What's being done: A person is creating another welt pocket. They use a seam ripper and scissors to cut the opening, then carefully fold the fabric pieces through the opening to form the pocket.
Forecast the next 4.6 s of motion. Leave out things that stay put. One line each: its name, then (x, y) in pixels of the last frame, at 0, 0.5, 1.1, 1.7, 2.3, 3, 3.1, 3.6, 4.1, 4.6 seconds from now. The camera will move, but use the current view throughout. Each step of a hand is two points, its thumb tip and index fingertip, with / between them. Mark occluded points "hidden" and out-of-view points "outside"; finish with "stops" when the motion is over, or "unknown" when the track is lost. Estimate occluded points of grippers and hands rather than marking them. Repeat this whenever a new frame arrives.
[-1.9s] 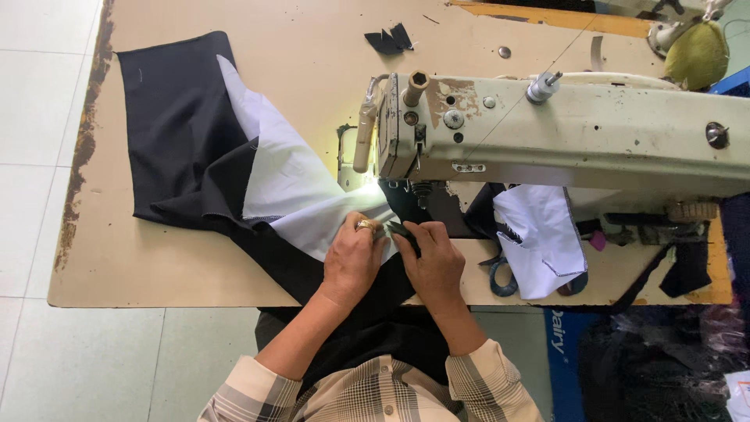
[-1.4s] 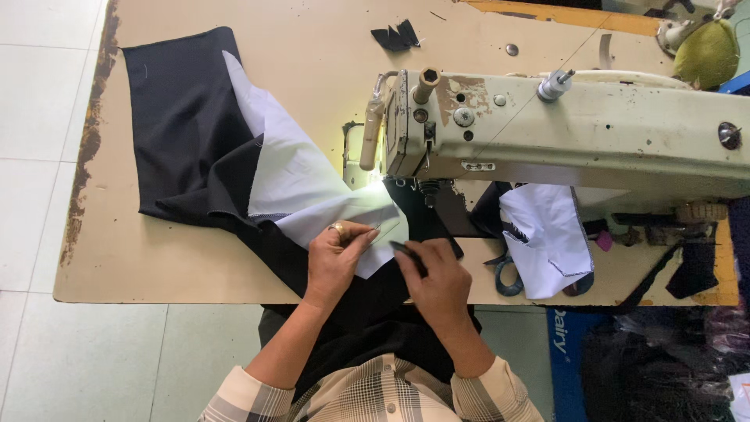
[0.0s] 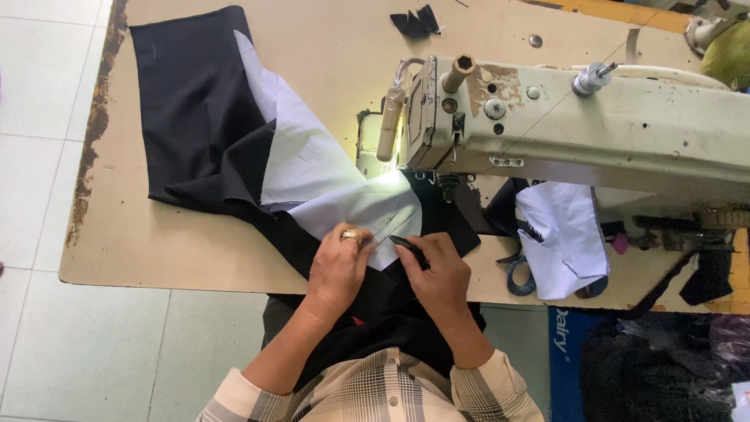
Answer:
black trouser panel with white pocket lining: (287, 190) (290, 190) (290, 191) (289, 190) (287, 190) (288, 189) (288, 191) (300, 201) (306, 206) (307, 208)
black thread snips: (409, 247) (409, 241) (411, 245) (390, 254) (421, 249) (402, 252) (406, 248) (397, 212) (374, 279) (367, 276)
left hand: (375, 247)/(369, 251) (373, 248)/(368, 249) (375, 252)/(367, 247) (375, 252)/(369, 257) (377, 234)/(369, 240) (383, 247)/(375, 249) (381, 256)/(375, 257) (342, 338)/(296, 337) (345, 284)/(340, 285) (355, 289)/(343, 283)
right hand: (400, 251)/(408, 246) (402, 247)/(411, 243) (403, 252)/(414, 244) (381, 260)/(392, 253) (415, 254)/(424, 252) (392, 257)/(404, 250) (398, 249)/(407, 246) (389, 221)/(396, 211) (370, 288)/(375, 271) (363, 285)/(369, 272)

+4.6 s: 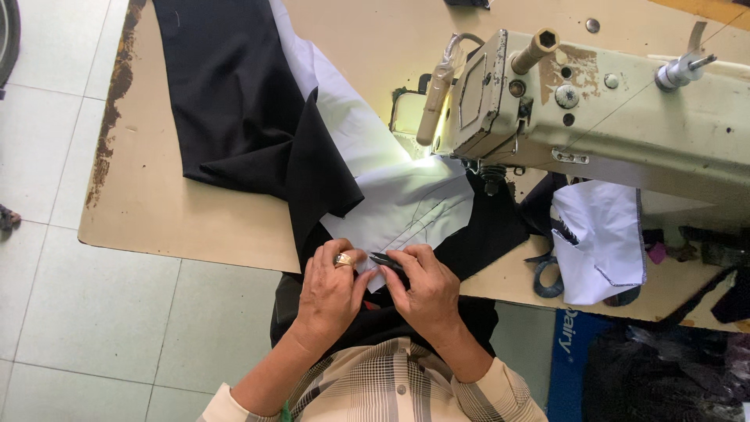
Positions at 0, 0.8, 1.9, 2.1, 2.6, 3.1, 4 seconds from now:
black trouser panel with white pocket lining: (328, 188) (324, 175) (222, 224) (271, 192) (270, 179) (276, 184) (292, 230)
black thread snips: (389, 264) (630, 283) (653, 278) stops
left hand: (374, 275)/(362, 268) (241, 288)/(237, 278) unknown
right hand: (383, 272)/(390, 260) (609, 272)/(633, 272) (354, 329)/(341, 308) (353, 243)/(365, 187) (434, 178)/(451, 165) (440, 191)/(435, 186) (444, 309)/(436, 295)

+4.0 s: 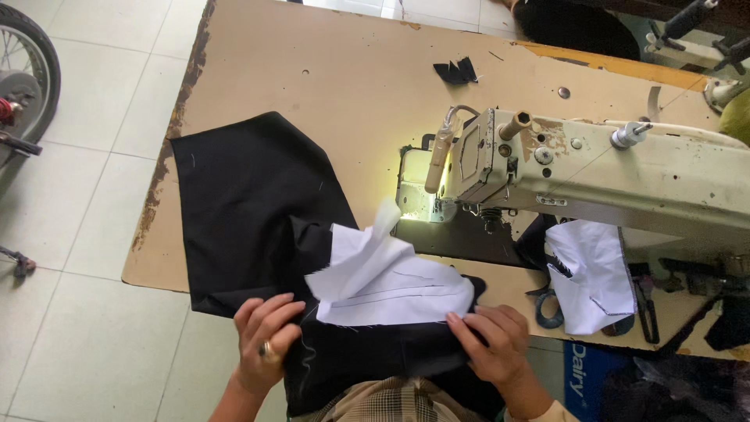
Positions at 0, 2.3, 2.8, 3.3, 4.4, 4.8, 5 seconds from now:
black trouser panel with white pocket lining: (316, 270) (210, 178) (281, 224) (313, 228) (329, 220) (322, 236) (321, 229)
right hand: (459, 337)/(451, 325) (306, 271)/(286, 239) (412, 280)/(442, 252) (429, 287)/(459, 231) (411, 296)/(433, 254) (432, 271)/(457, 249) (435, 268)/(452, 269)

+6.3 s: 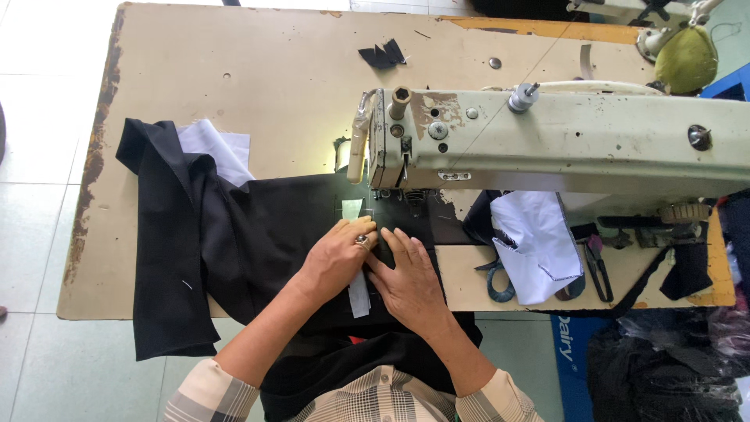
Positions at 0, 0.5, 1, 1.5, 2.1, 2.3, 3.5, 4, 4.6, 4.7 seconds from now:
small black fabric facing piece: (688, 271) (688, 271) (688, 271) (688, 271) (688, 271) (688, 271) (481, 297) (391, 247) stops
left hand: (373, 243)/(380, 232) (374, 255)/(372, 227) (369, 255)/(360, 242) (373, 255)/(367, 226) (372, 253)/(381, 232) (378, 242)/(387, 222) (379, 253)/(380, 241) (381, 258)/(381, 226) (383, 265)/(381, 239) (382, 264)/(379, 238)
right hand: (369, 278)/(367, 261) (375, 216)/(378, 212) (578, 276)/(576, 279) (464, 240)/(453, 231) (389, 200)/(399, 197) (411, 201)/(423, 199) (478, 276)/(470, 279) (418, 211)/(420, 213) (435, 256)/(425, 232) (434, 244)/(420, 233)

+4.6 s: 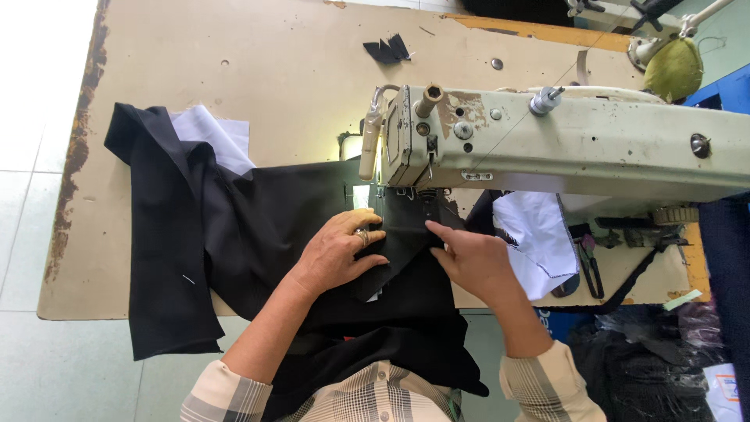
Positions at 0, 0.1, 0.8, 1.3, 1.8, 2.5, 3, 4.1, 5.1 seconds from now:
small black fabric facing piece: (398, 246) (396, 245) (411, 278) (394, 250) (391, 246) (397, 249) stops
left hand: (389, 264)/(386, 238) (388, 263)/(384, 237) (380, 251)/(381, 228) (379, 251)/(378, 221) (377, 250)/(386, 228) (377, 249)/(386, 227) (378, 250)/(387, 227) (378, 261)/(382, 227) (382, 260)/(380, 230)
right hand: (440, 255)/(430, 231) (439, 243)/(426, 232) (433, 269)/(432, 250) (410, 216)/(411, 213) (416, 210)/(412, 219) (423, 220)/(422, 220) (385, 207)/(401, 197) (388, 222)/(401, 193) (394, 234)/(385, 226)

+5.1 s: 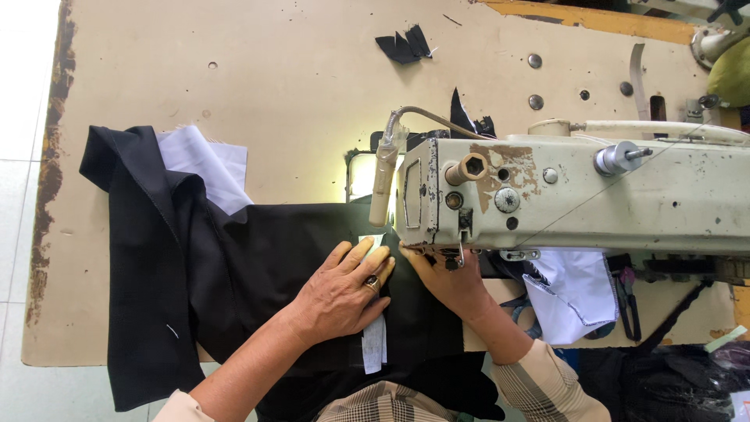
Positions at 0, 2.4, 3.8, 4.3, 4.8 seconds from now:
black trouser panel with white pocket lining: (267, 275) (261, 258) stops
small black fabric facing piece: (410, 299) (407, 289) stops
left hand: (393, 303)/(391, 269) (387, 275)/(390, 242) stops
right hand: (407, 268)/(397, 260) outside (680, 263)/(654, 280) (650, 266)/(625, 282) (650, 266)/(624, 282)

